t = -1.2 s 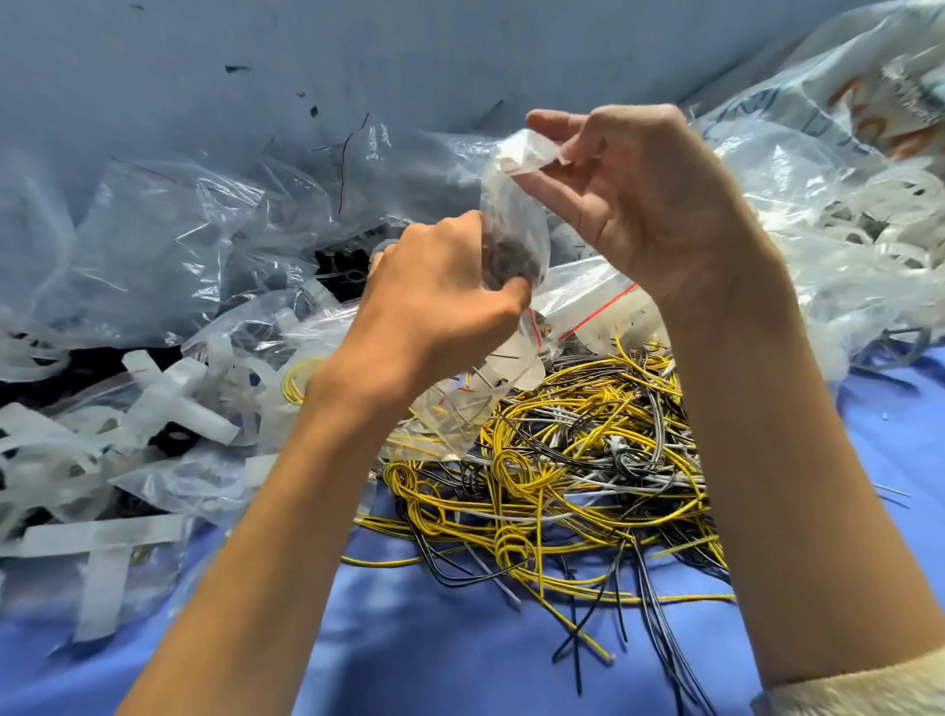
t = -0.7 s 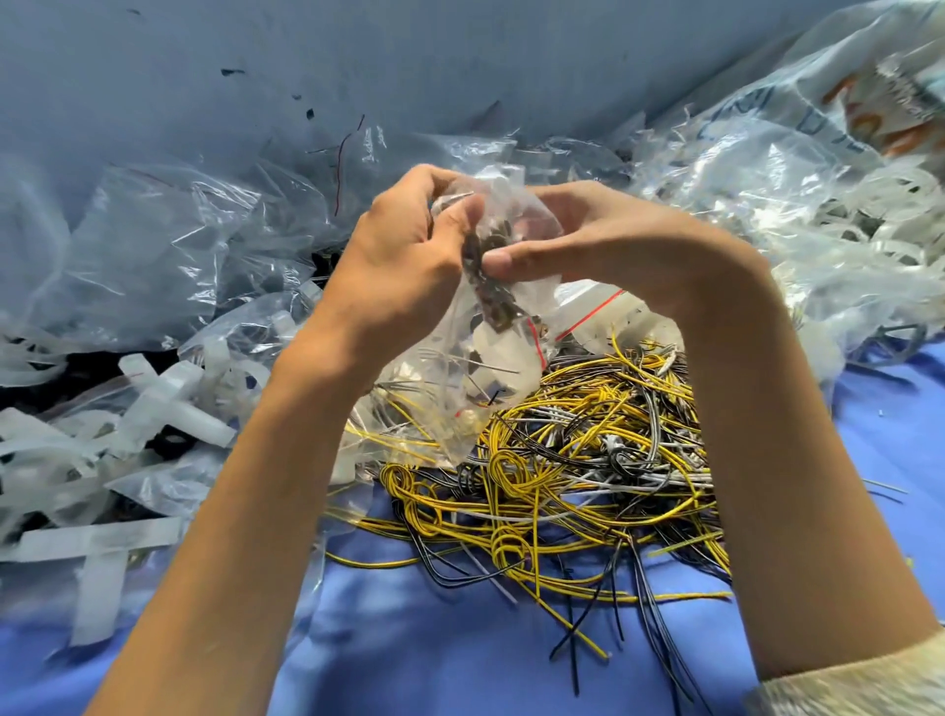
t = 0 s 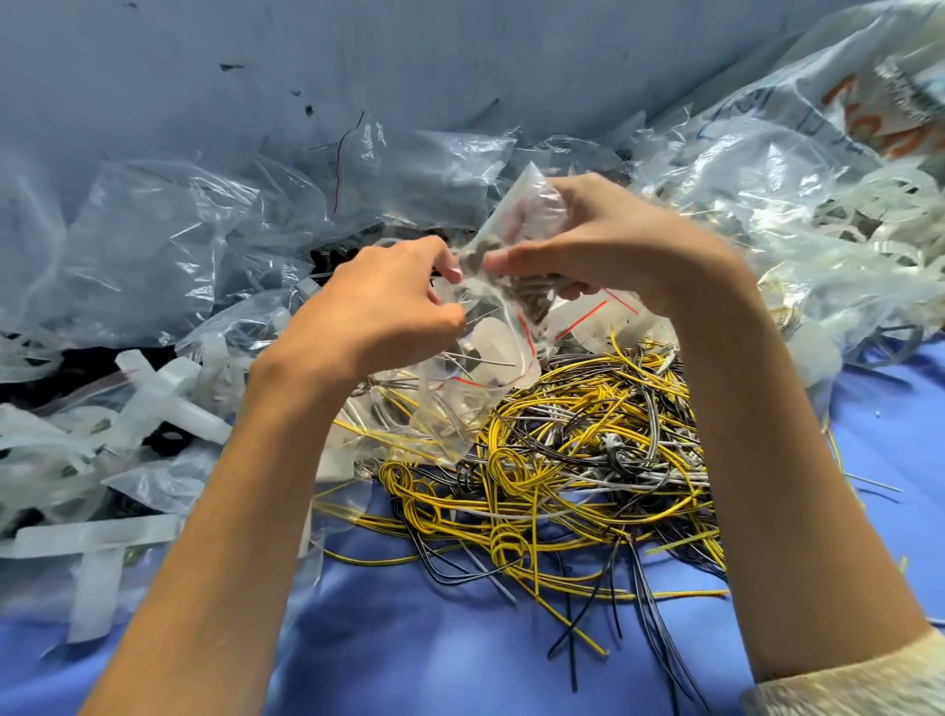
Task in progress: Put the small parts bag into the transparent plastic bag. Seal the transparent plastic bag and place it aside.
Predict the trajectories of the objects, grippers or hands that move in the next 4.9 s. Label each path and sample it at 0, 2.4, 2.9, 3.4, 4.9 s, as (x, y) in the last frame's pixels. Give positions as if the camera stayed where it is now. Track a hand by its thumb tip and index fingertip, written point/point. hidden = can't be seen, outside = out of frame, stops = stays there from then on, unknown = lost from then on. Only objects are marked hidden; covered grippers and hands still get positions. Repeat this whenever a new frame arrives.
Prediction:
large zip bag with wires and parts: (443, 381) (477, 357) (458, 335) (503, 360) (438, 445)
left hand: (453, 305)/(470, 276) (524, 211)/(553, 193) (406, 185)/(462, 176) (546, 375)/(502, 344) (381, 235)/(374, 254)

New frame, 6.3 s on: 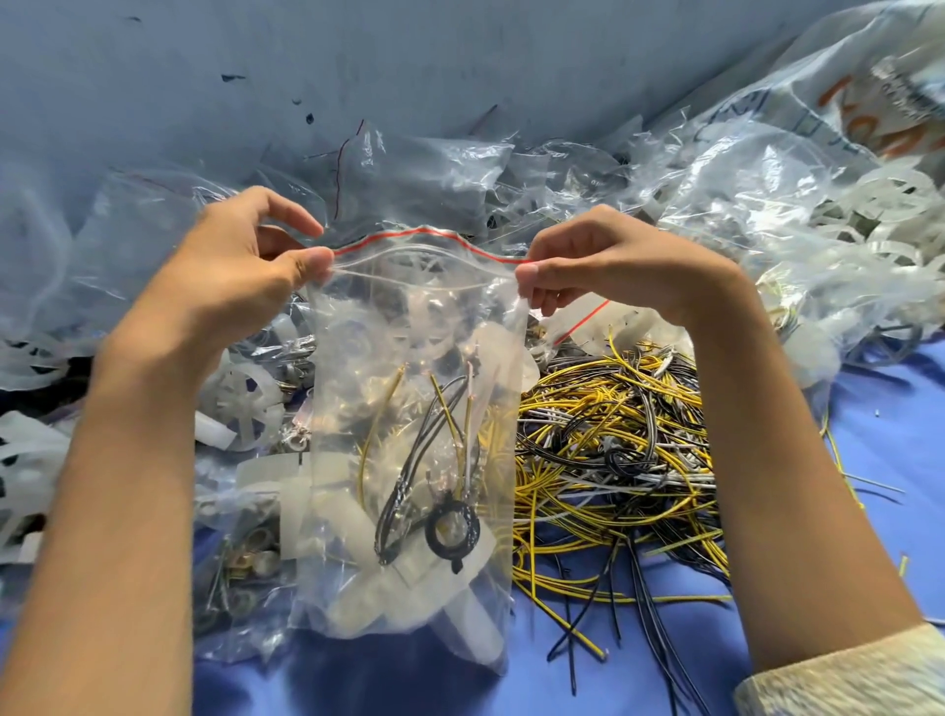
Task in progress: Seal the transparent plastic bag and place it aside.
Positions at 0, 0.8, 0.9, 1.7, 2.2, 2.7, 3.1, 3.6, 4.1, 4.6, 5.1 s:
large zip bag with wires and parts: (413, 443) (417, 450) (417, 450) (416, 458) (405, 446) (401, 444) (399, 451) (407, 451) (422, 469) (403, 316) (627, 123)
left hand: (336, 249)/(327, 225) (353, 272)/(340, 240) (350, 271)/(332, 236) (397, 278)/(375, 240) (408, 282)/(390, 243) (409, 286)/(387, 248) (421, 290)/(426, 282) (445, 282)/(446, 283) (443, 253)/(441, 253) (307, 111)/(324, 125) (360, 138)/(344, 114)
right hand: (512, 275)/(515, 296) (515, 279)/(512, 298) (516, 280)/(514, 298) (479, 291)/(490, 312) (463, 292)/(471, 307) (452, 296)/(465, 314) (441, 291)/(443, 308) (451, 291)/(442, 301) (446, 267)/(445, 281) (457, 372)/(409, 364) (613, 179)/(631, 198)

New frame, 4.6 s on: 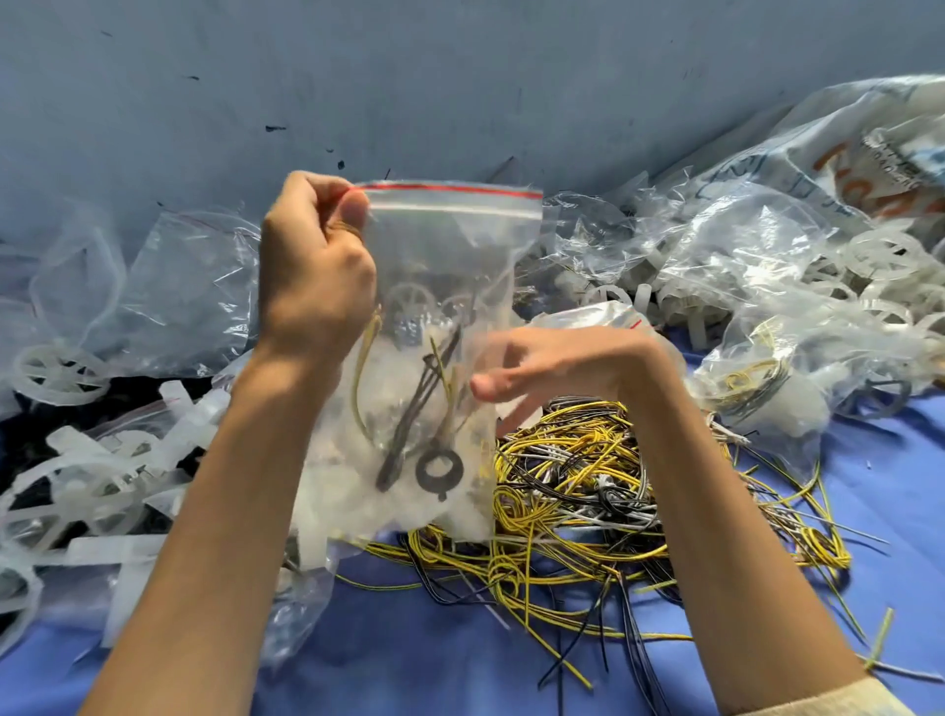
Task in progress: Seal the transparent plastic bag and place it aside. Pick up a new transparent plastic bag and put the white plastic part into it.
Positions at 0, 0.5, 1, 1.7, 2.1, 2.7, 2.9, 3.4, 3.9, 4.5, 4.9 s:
large zip bag with wires and parts: (421, 366) (599, 211) (760, 281) (750, 335) stops
small zip bag of metal parts: (583, 319) (583, 319) (583, 319) (583, 319) (547, 344) (561, 327) (537, 299) (470, 417) (440, 352) (491, 404) (474, 405)
clear zip bag with red strip: (192, 292) (192, 292) (192, 292) (192, 292) (192, 292) (192, 292) (192, 292) (192, 292) (192, 292) (192, 292) (211, 283)
left hand: (349, 184)/(362, 198) (391, 206)/(378, 184) (413, 226)/(413, 214) (437, 245)/(440, 239) (455, 261)/(458, 256) (482, 285)/(486, 285) (500, 301)/(482, 280) (481, 352)/(505, 357) (397, 291)/(412, 285) (498, 431)/(490, 412) (311, 313)/(308, 301)
right hand: (464, 413)/(421, 400) (611, 242)/(626, 259) (687, 305)/(698, 335) (555, 404)/(537, 342) (550, 376)/(538, 355) (580, 254)/(583, 246) (581, 204)/(589, 207) (479, 259)/(496, 262) (526, 330)/(531, 325) (546, 363)/(568, 361) (546, 359)/(561, 349)

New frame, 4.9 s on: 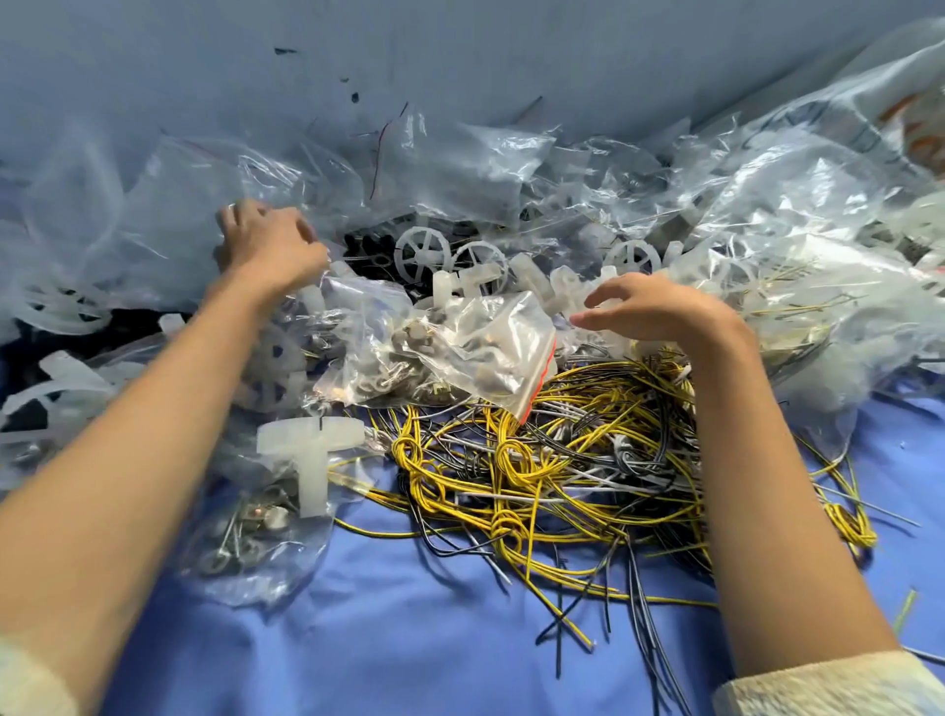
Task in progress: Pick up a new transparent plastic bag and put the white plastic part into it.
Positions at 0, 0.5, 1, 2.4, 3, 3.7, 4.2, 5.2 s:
clear zip bag with red strip: (207, 207) (245, 166) (508, 249) (429, 263) (350, 272) (306, 335) (344, 312) (434, 278)
white plastic wheel with stem: (310, 447) (310, 447) (310, 447) (310, 447) (310, 447) (388, 290) (440, 254) (477, 195)
left hand: (317, 251)/(314, 238) (264, 229)/(276, 219) (382, 288)/(410, 329) (413, 212)/(470, 183) (264, 230)/(373, 212) (381, 297)/(402, 291) (337, 247)/(442, 217) (436, 238)/(473, 174)
right hand: (565, 313)/(580, 305) (567, 294)/(577, 294) (607, 118)/(582, 126) (479, 302)/(499, 313) (376, 440)/(360, 399) (350, 298)/(401, 276) (422, 260)/(428, 214) (459, 224)/(495, 140)

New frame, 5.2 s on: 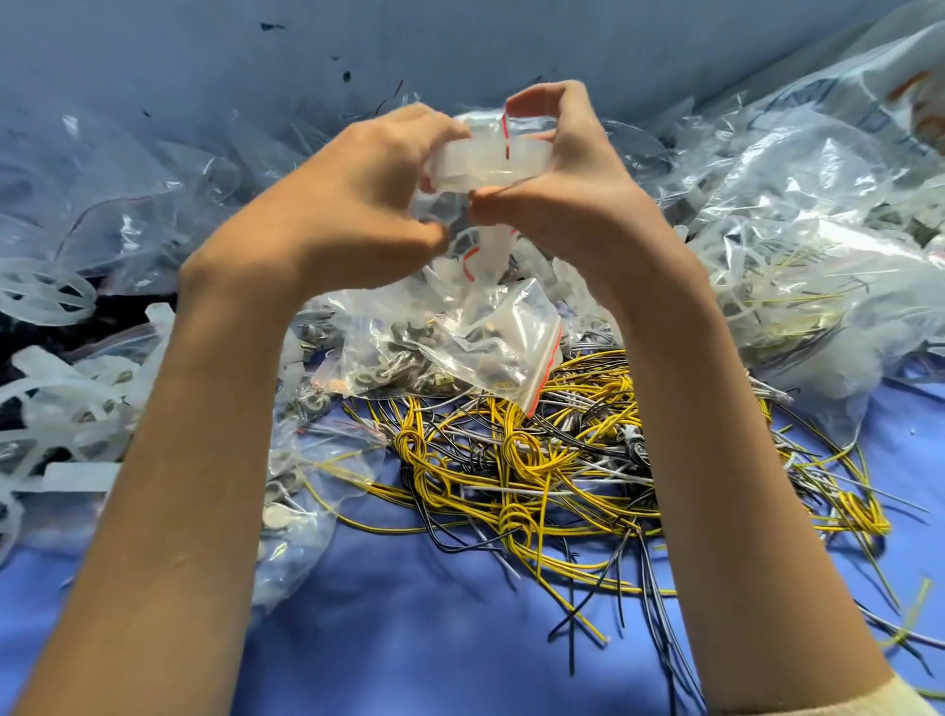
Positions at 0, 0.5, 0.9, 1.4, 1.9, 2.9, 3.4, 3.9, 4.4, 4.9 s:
clear zip bag with red strip: (443, 258) (280, 161) (266, 188) (458, 245) (438, 271) (425, 267) (440, 248) (430, 278) stops
white plastic wheel with stem: (487, 170) (478, 197) (483, 120) (491, 160) (465, 216) (418, 296) (425, 291) (382, 322) stops
white plastic wheel with stem: (633, 314) (633, 314) (633, 314) (633, 314) (633, 314) (633, 314) (633, 314) (633, 314) (630, 305) (625, 265)
left hand: (440, 218)/(478, 149) (443, 235)/(512, 134) (430, 176)/(486, 116) (448, 203)/(491, 117) (422, 194)/(487, 123) (378, 200)/(464, 138) (374, 178)/(467, 106) (393, 179)/(468, 163) (427, 192)/(468, 166) (443, 201)/(476, 165)
right hand: (464, 204)/(502, 112) (465, 228)/(496, 126) (450, 151)/(489, 119) (475, 199)/(533, 87) (468, 240)/(501, 92) (467, 277)/(467, 116) (515, 209)/(526, 212) (559, 285)/(569, 291) (566, 317)/(595, 299) (640, 236)/(622, 224)

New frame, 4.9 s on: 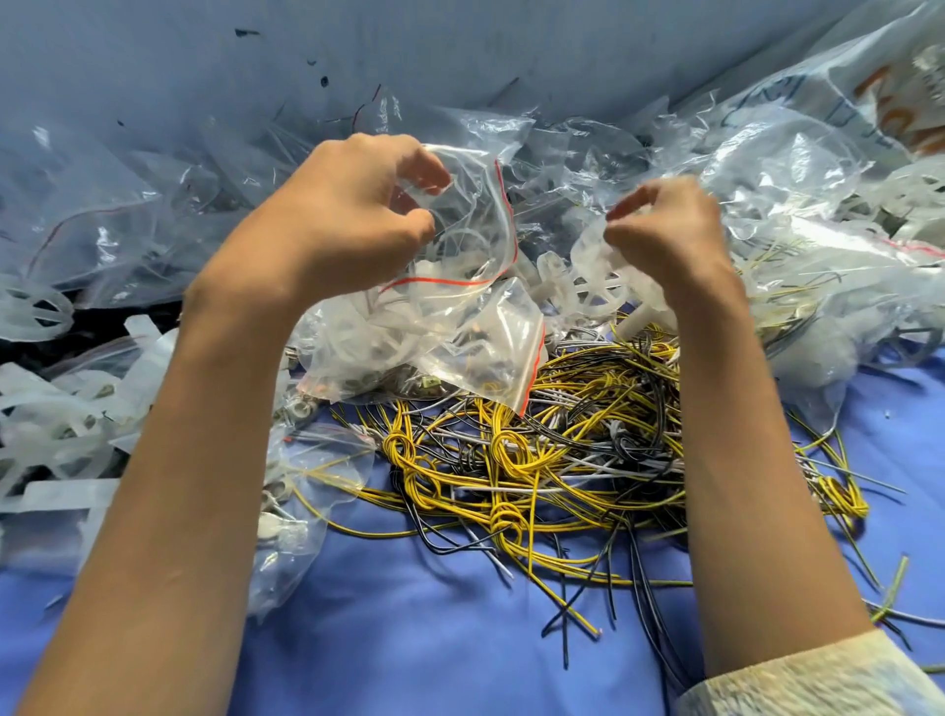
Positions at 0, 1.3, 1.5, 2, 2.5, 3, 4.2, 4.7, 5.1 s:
clear zip bag with red strip: (413, 288) (416, 281) (416, 280) (416, 299) (405, 299) (402, 286) (413, 330) (389, 331) (413, 335)
white plastic wheel with stem: (362, 332) (381, 328) (381, 327) (383, 336) (373, 333) (369, 328) (337, 406) (301, 394) (322, 406)
white plastic wheel with stem: (602, 263) (459, 159) (460, 150) (472, 188) (427, 213) (416, 251) (427, 311) (400, 321) (423, 325)
left hand: (423, 204)/(455, 167) (429, 175)/(436, 125) (429, 181)/(434, 109) (468, 218)/(474, 120) (406, 189)/(453, 113) (397, 181)/(452, 105) (427, 396)/(436, 278) (311, 355)/(401, 326) (403, 397)/(398, 308)
right hand: (620, 233)/(602, 222) (431, 116)/(467, 88) (422, 179)/(463, 78) (416, 222)/(445, 133) (400, 268)/(404, 176) (422, 271)/(377, 221) (440, 355)/(438, 310) (431, 364)/(419, 234) (463, 293)/(450, 230)

